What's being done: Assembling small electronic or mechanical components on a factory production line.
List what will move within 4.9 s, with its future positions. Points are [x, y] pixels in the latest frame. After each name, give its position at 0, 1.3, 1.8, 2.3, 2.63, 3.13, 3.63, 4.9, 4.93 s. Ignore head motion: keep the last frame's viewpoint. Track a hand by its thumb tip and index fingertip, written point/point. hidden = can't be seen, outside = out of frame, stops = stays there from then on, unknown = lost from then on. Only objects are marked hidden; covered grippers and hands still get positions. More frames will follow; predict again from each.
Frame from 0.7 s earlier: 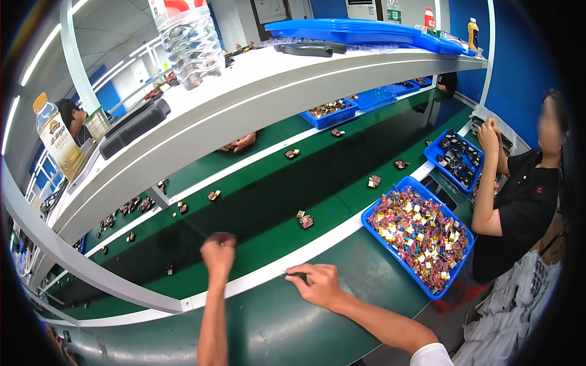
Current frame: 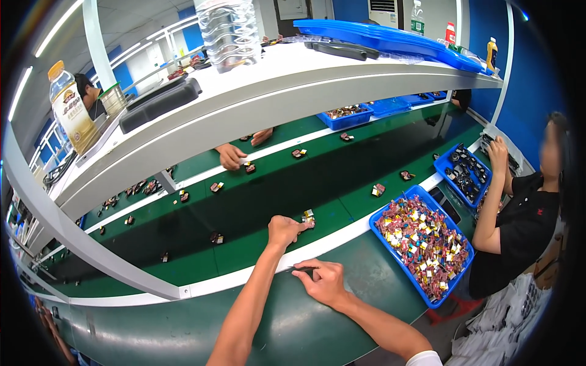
small black casing with red circuit board and battery: [308, 220] [276, 262] [278, 262] [282, 262] [283, 263] [278, 262] stops
black tweezers: [303, 269] [318, 264] [317, 262] stops
left hand: [307, 224]/[298, 232] [283, 259]/[286, 260] [284, 259]/[287, 259] [287, 261]/[289, 259] [289, 262]/[290, 261] [284, 260]/[286, 258] stops
right hand: [296, 271]/[300, 266] [307, 268]/[310, 263] stops

